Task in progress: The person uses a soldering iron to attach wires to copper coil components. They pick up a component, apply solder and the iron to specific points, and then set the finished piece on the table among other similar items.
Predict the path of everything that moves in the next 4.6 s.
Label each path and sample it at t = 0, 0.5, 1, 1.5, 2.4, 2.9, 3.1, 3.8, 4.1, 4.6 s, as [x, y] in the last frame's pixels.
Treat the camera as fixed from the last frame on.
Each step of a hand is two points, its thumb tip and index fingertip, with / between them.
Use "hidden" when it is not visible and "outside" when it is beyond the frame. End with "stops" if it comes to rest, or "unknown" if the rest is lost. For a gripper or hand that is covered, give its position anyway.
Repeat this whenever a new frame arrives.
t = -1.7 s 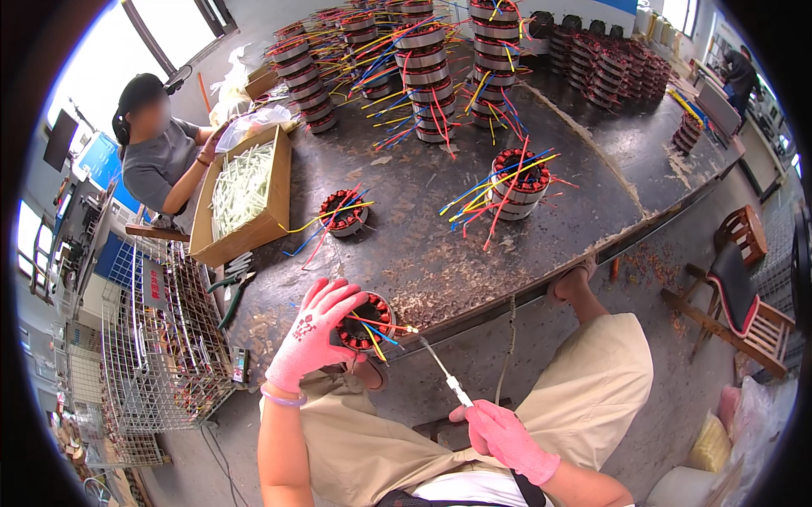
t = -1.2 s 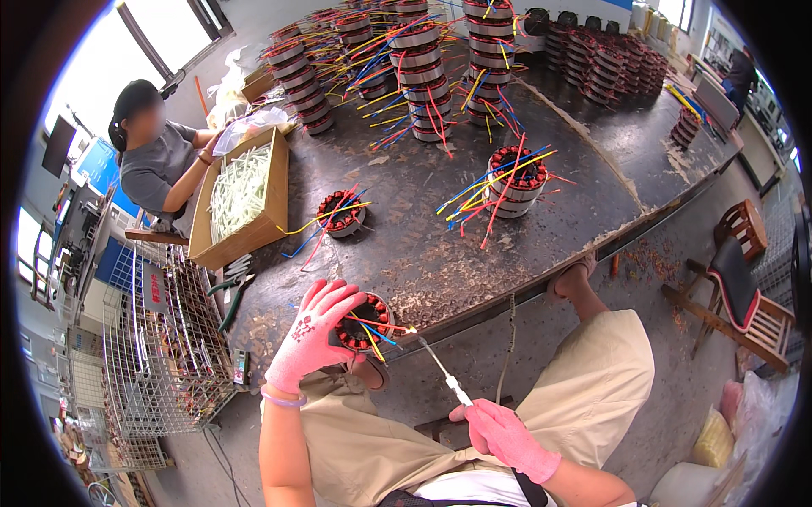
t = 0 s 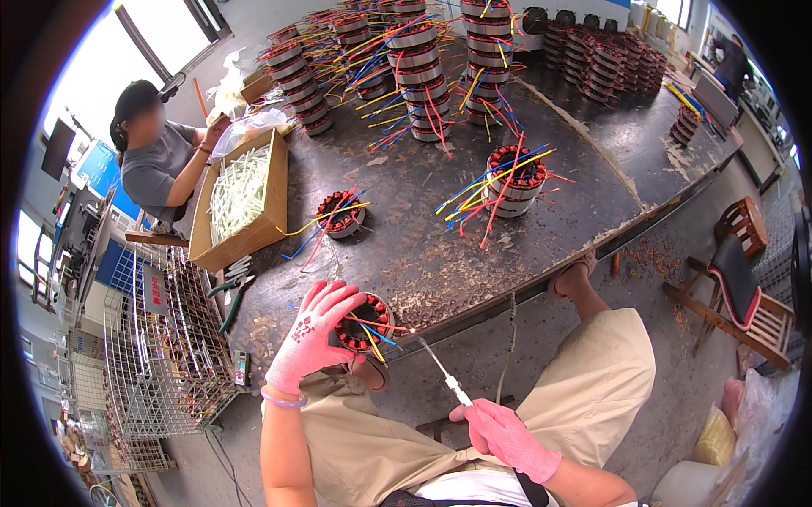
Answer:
copper coil stator with colored wires: hidden [364, 325] [366, 349] [387, 362] [371, 326] stops
soldering torch with white handle: [455, 387] [462, 386] [521, 371] [539, 366] [480, 383] [466, 381] stops
right hand: [470, 410]/[453, 419] [474, 410]/[457, 418] [535, 397]/[512, 404] [553, 391]/[527, 400] [493, 409]/[477, 409] [480, 405]/[463, 409] stops

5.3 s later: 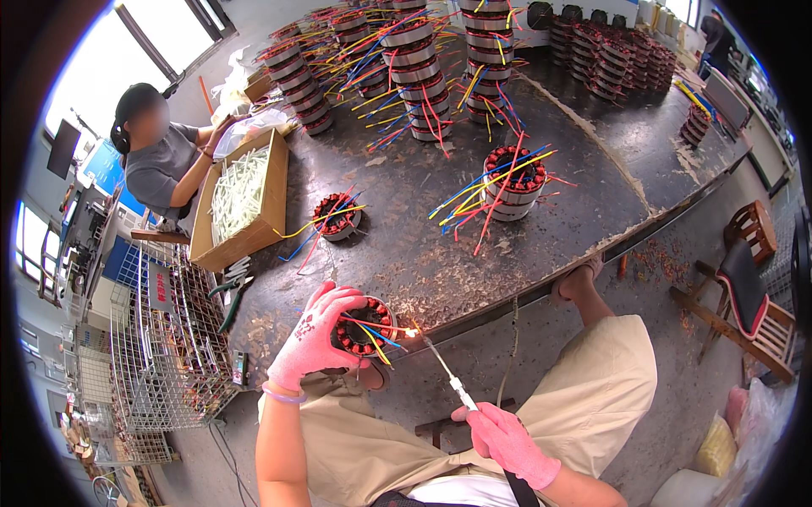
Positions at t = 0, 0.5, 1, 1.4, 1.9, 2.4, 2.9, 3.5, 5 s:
copper coil stator with colored wires: [363, 327] [364, 350] [312, 218] [325, 209] [317, 208] stops
soldering torch with white handle: [459, 388] [528, 368] [588, 342] [589, 338] [584, 339] [597, 347] [519, 375] [482, 385] [449, 396]
copper coil stator with colored wires: [514, 170] [514, 170] [514, 170] [514, 170] [514, 170] [508, 175] [361, 305] [358, 317] [354, 314]
left hand: [365, 362]/[364, 301] [374, 400]/[361, 318] [326, 249]/[300, 202] [339, 230]/[312, 195] [324, 223]/[302, 185] [528, 202]/[484, 141] [383, 337]/[354, 265] [399, 330]/[352, 272] [366, 348]/[344, 279]
right hand: [471, 416]/[454, 419] [539, 399]/[516, 400] [593, 369]/[586, 398] [594, 364]/[577, 379] [591, 372]/[568, 371] [603, 374]/[592, 407] [532, 404]/[506, 406] [495, 412]/[478, 415] [463, 422]/[449, 427]

